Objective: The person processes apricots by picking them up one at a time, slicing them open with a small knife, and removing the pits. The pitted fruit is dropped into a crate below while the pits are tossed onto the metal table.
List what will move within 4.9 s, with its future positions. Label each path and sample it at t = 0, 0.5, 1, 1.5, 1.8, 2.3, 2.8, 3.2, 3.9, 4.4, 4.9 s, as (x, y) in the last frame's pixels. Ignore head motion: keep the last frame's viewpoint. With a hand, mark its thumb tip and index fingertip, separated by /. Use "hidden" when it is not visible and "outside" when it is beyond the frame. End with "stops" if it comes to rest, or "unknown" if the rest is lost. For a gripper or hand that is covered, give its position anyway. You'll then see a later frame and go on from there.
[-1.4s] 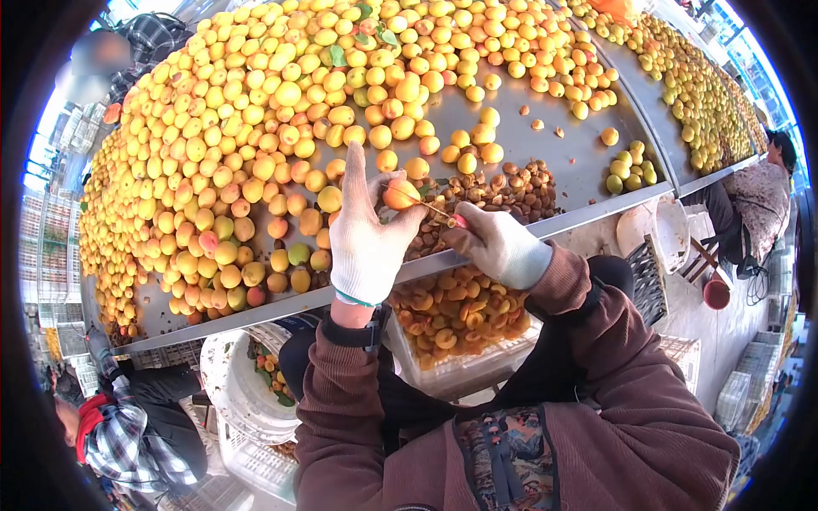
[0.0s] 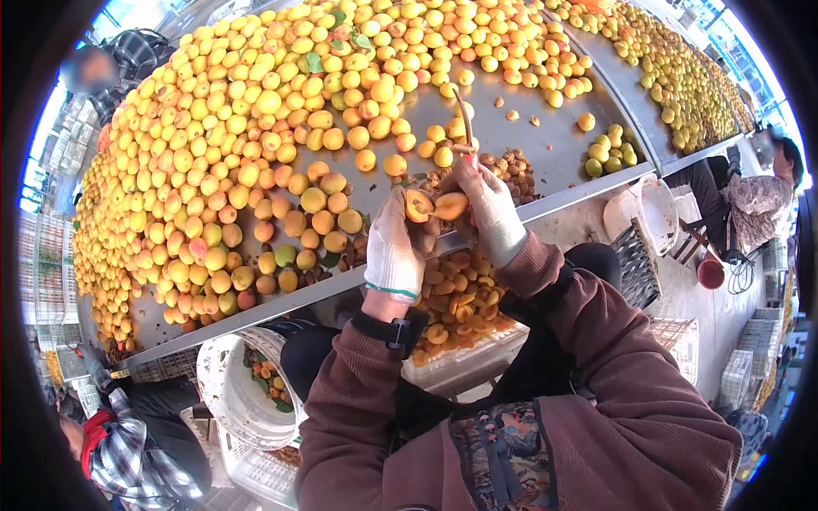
curved knife with red handle: (467, 134) (450, 174) (493, 132) (491, 135) (481, 122) (476, 127) (472, 124) (478, 117) (397, 225) (396, 215) (384, 164)
orange-blushed apricot: (433, 206) (422, 223) (416, 213) (433, 216) (424, 216) (423, 205) (417, 214) (408, 204) hidden hidden hidden
left hand: (395, 190)/(425, 199) (386, 191)/(416, 195) (387, 191)/(428, 202) (414, 188)/(443, 209) (437, 209)/(426, 184) (438, 219)/(427, 196) (405, 190)/(418, 204) (384, 181)/(414, 192) (404, 195)/(422, 193) (391, 198)/(408, 200) (461, 250)/(457, 232)
right hand: (455, 172)/(447, 178) (432, 207)/(433, 206) (459, 158)/(457, 171) (437, 139)/(436, 165) (437, 130)/(444, 161) (443, 129)/(452, 160) (444, 123)/(449, 150) (436, 131)/(432, 161) (407, 237)/(417, 210) (411, 224)/(416, 201) (391, 177)/(390, 154)

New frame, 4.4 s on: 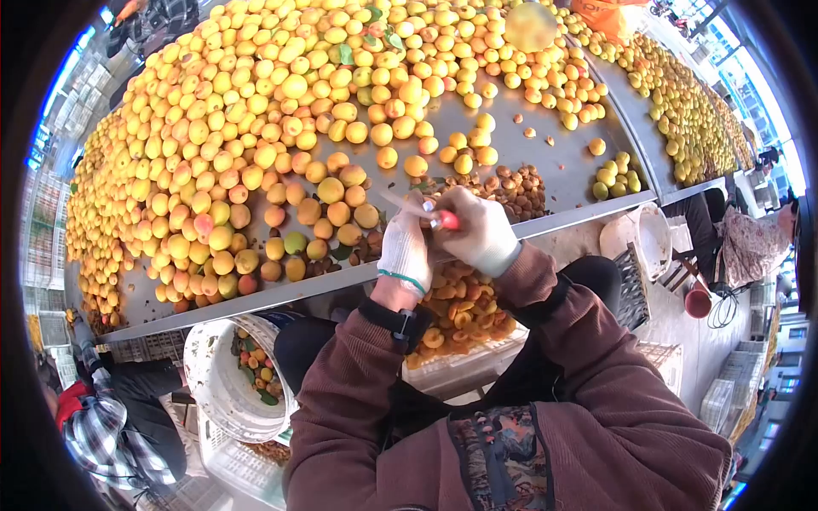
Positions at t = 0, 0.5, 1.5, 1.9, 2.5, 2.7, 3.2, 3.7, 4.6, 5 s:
curved knife with red handle: (422, 213) (407, 163) (461, 174) (450, 171) (440, 167) (432, 167) (427, 177) (419, 204) (412, 218) (422, 207)
yellow-orange apricot: (415, 166) (414, 174) (411, 193) (420, 194) (409, 187) (405, 188) (391, 181) (396, 195) (379, 200) (389, 189)
left hand: (416, 196)/(430, 201) (479, 254)/(475, 237) (391, 179)/(428, 175) (410, 177)/(436, 175) (410, 173)/(419, 171) (411, 174)/(418, 173) (378, 162)/(400, 157) (386, 183)/(413, 173) (381, 189)/(396, 189) (411, 185)/(399, 163)
right hand: (436, 224)/(443, 202) (414, 177)/(415, 154) (465, 210)/(450, 213) (463, 199)/(441, 211) (444, 191)/(423, 198) (433, 190)/(416, 199) (436, 198)/(420, 194) (425, 223)/(416, 216) (419, 240)/(416, 212) (426, 227)/(421, 215)

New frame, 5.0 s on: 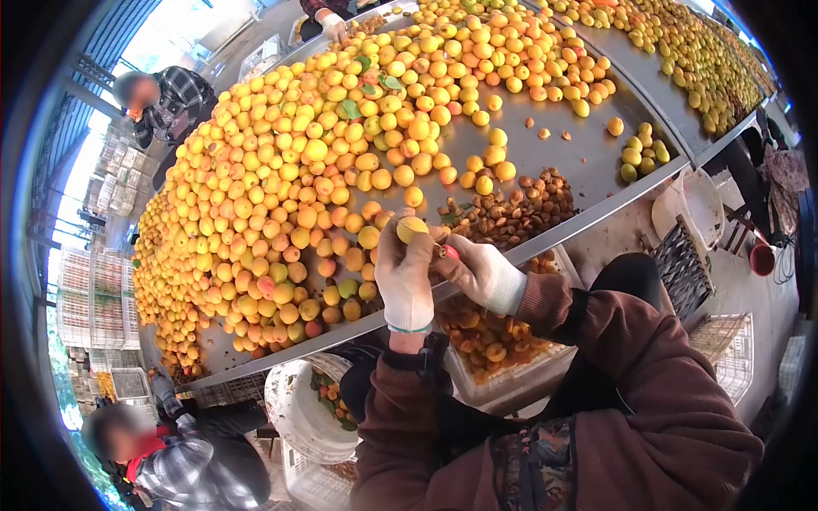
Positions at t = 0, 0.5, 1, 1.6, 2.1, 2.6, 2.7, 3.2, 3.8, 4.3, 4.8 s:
curved knife with red handle: (436, 244) (422, 247) (434, 213) (437, 208) (482, 166) (438, 220) (456, 200) (529, 157) (525, 156) (495, 140) (459, 171)
yellow-orange apricot: (412, 230) (412, 236) hidden hidden (461, 254) (464, 266) (464, 268) (489, 251) (484, 249) hidden hidden
large yellow apricot: (495, 155) (495, 155) (495, 155) (495, 155) (495, 155) (495, 155) (495, 155) (495, 155) (495, 155) (492, 155) (458, 202)
left hand: (416, 230)/(406, 211) (385, 231)/(425, 234) (438, 238)/(460, 228) (451, 241)/(460, 235) (452, 236)/(473, 241) (435, 227)/(462, 222) (437, 227)/(463, 220) (465, 227)/(492, 240) (463, 223)/(488, 235) (483, 228)/(496, 242) (439, 218)/(459, 205)
right hand: (440, 262)/(439, 250) (441, 266)/(453, 248) (450, 242)/(468, 235) (453, 249)/(464, 239) (475, 211)/(475, 206) (455, 238)/(461, 232) (460, 229)/(465, 226) (493, 168)/(496, 189) (500, 157)/(506, 187) (490, 158)/(492, 139) (458, 196)/(448, 185)

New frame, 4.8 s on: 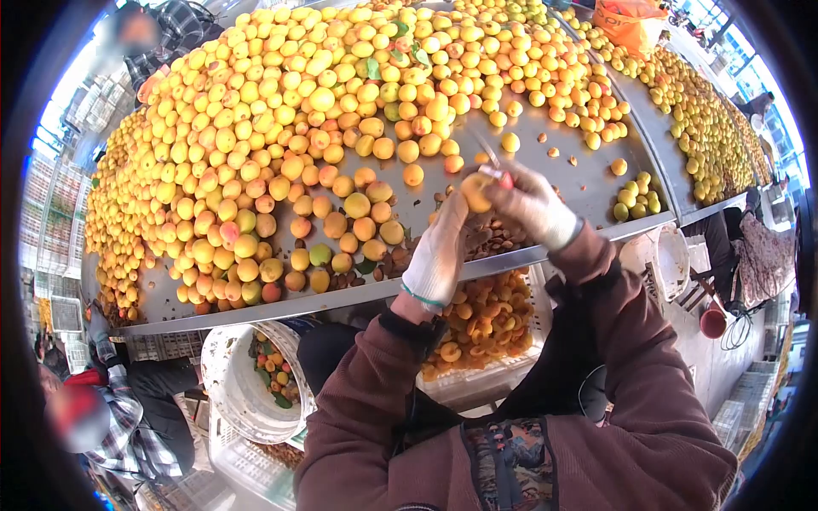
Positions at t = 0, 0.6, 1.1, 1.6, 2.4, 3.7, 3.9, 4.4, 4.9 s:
curved knife with red handle: (493, 162) (488, 198) (477, 203) (461, 189) (451, 204) (457, 219) (453, 218) (453, 216) (441, 227)
large yellow apricot: (477, 193) (458, 222) (453, 225) (430, 200) (442, 199) (447, 208) (444, 209) (445, 203) (438, 211)
left hand: (458, 203)/(477, 196) (436, 208)/(470, 208) (451, 221)/(463, 214) (431, 198)/(433, 187) (445, 202)/(435, 180) (443, 210)/(445, 190) (454, 217)/(447, 191) (443, 198)/(456, 192) (420, 200)/(453, 210)
right hand: (489, 186)/(472, 173) (496, 225)/(473, 226) (474, 227)/(465, 238) (466, 215)/(470, 216) (459, 233)/(450, 227) (461, 245)/(444, 240) (460, 246)/(447, 229) (458, 238)/(454, 231) (447, 253)/(457, 228)

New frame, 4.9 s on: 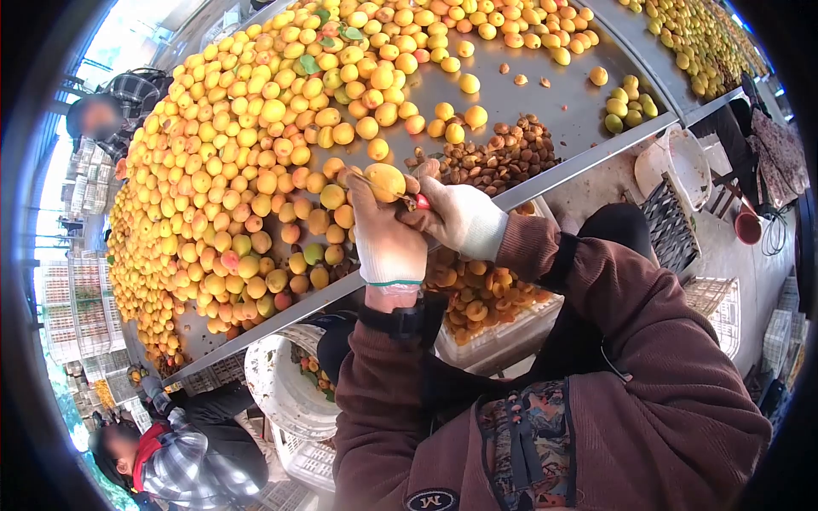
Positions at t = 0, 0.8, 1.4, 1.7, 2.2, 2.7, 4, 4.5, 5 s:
curved knife with red handle: (401, 195) (409, 165) (433, 143) (398, 218) (519, 104) (509, 135) (497, 90) (407, 225) (408, 200)
large yellow apricot: (383, 183) (415, 198) (437, 208) (418, 239) (470, 236) (482, 245) (461, 227) (432, 234) (441, 227)
left hand: (359, 179)/(401, 176) (415, 182)/(442, 185) (417, 191)/(440, 191) (388, 197)/(418, 187) (433, 190)/(480, 211) (458, 199)/(481, 206) (448, 186)/(472, 196) (389, 175)/(423, 170) (411, 186)/(423, 183)
right hand: (414, 220)/(421, 191) (427, 194)/(447, 184) (435, 186)/(444, 176) (422, 243)/(429, 209) (474, 126)/(479, 152) (448, 160)/(457, 174) (449, 121)/(458, 153) (434, 222)/(419, 180) (429, 229)/(430, 189)

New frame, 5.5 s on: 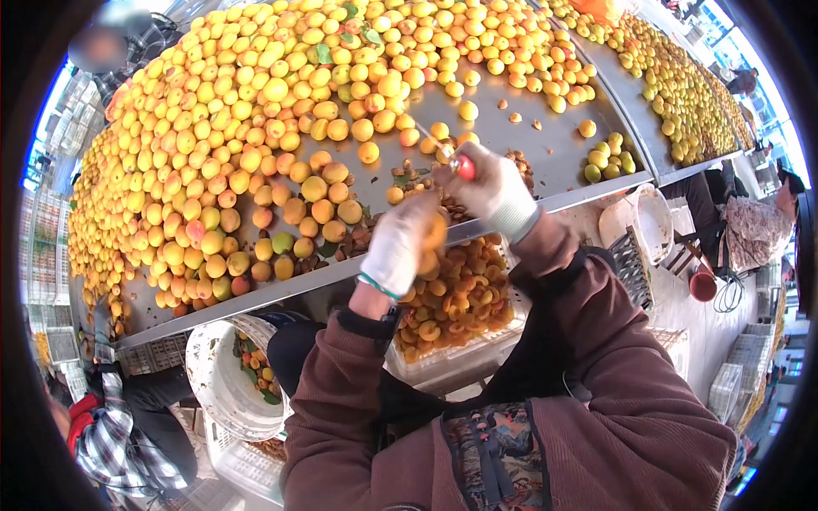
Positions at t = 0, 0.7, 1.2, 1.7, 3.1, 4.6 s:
curved knife with red handle: (446, 152) (463, 167) (436, 186) (449, 183) (412, 180) (410, 189)
golden yellow apricot: (468, 141) (442, 184) (415, 196) (421, 205) (386, 178) (395, 174)
left hand: (436, 214)/(441, 213) (428, 190)/(440, 189) (397, 207)/(414, 164) (413, 205)/(426, 174) (379, 171)/(358, 140) (406, 170)/(402, 156)
right hand: (439, 178)/(453, 165) (442, 193)/(452, 170) (454, 222)/(436, 212) (455, 211)/(430, 208) (418, 204)/(418, 197) (414, 214)/(413, 195)

